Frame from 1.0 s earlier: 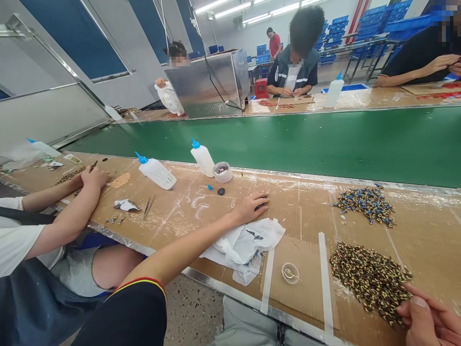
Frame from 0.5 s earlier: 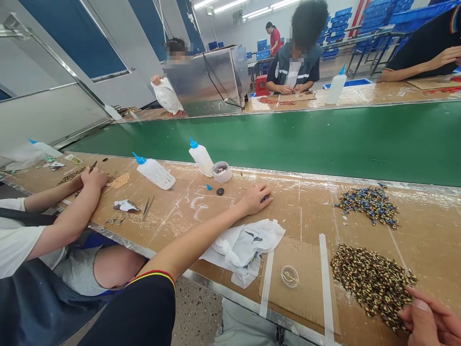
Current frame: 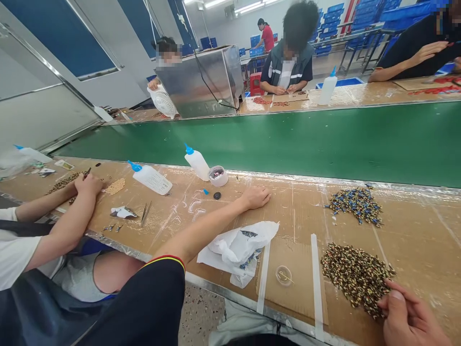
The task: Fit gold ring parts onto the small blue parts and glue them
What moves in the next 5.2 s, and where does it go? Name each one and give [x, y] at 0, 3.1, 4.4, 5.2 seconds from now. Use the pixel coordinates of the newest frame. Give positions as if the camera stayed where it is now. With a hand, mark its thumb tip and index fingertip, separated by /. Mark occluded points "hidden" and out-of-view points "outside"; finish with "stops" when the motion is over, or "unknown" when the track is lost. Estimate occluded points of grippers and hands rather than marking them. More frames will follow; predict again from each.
left hand: [271, 198]/[270, 194] [235, 233]/[243, 231] [257, 197]/[256, 192] [253, 199]/[252, 193]
right hand: [391, 292]/[387, 283] [399, 300]/[398, 282] [394, 294]/[389, 282] [388, 292]/[384, 279]

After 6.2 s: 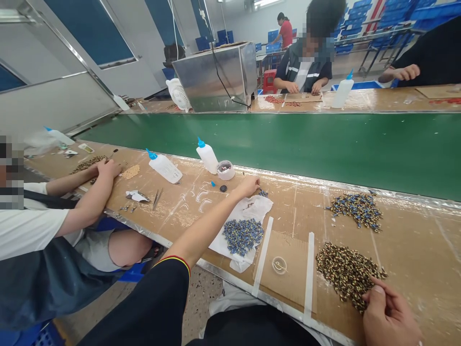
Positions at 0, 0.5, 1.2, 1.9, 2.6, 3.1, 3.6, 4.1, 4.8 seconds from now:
handful of small blue parts: [262, 193] [261, 193] [264, 190] [267, 186] hidden hidden [240, 190] hidden hidden

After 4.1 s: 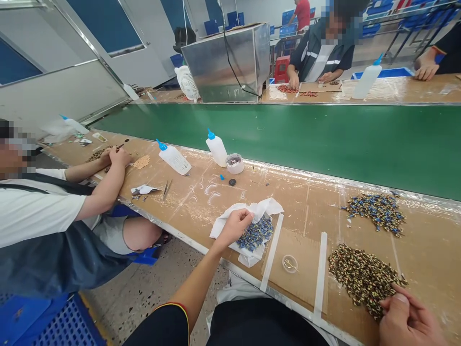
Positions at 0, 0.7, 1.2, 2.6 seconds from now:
left hand: [255, 214]/[249, 223] [251, 215]/[254, 218] [274, 183]/[271, 178] [268, 229]/[269, 230]

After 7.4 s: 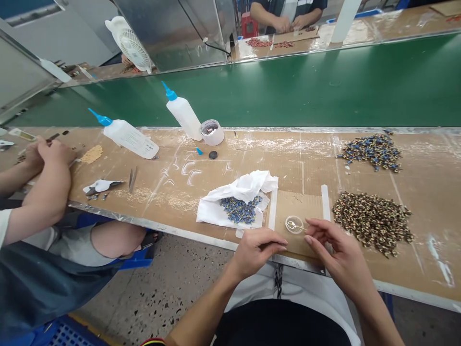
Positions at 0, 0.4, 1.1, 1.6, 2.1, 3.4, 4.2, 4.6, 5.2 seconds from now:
thin glue stick: [295, 226] [296, 225] [297, 224] [310, 238] [304, 240] [302, 240] [298, 224] [294, 221] [294, 221]
right hand: [308, 238]/[304, 224] [305, 232]/[301, 228] [304, 225]/[300, 227] [325, 241]/[323, 241] [315, 241]/[313, 238] [311, 243]/[309, 240] [306, 230]/[303, 222] [376, 248]/[373, 238] [362, 242]/[356, 239]

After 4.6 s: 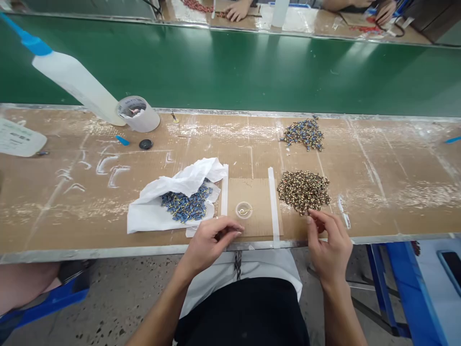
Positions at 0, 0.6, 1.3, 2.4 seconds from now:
small blue part: hidden hidden [257, 246] [254, 258]
gold ring part: hidden [296, 213] [269, 243] [259, 254]
left hand: [238, 233]/[240, 233] [236, 234]/[239, 236] [256, 249]/[264, 245] [249, 251]/[249, 265]
right hand: [308, 220]/[306, 212] [299, 217]/[296, 216] [273, 247]/[273, 243] [260, 257]/[264, 265]

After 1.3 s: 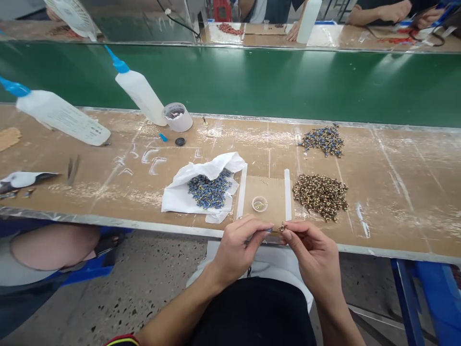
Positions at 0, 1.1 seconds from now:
gold ring part: [282, 229] [271, 237]
left hand: [269, 233]/[277, 230] [263, 232]/[262, 245]
right hand: [285, 233]/[285, 229] [272, 239]/[276, 247]

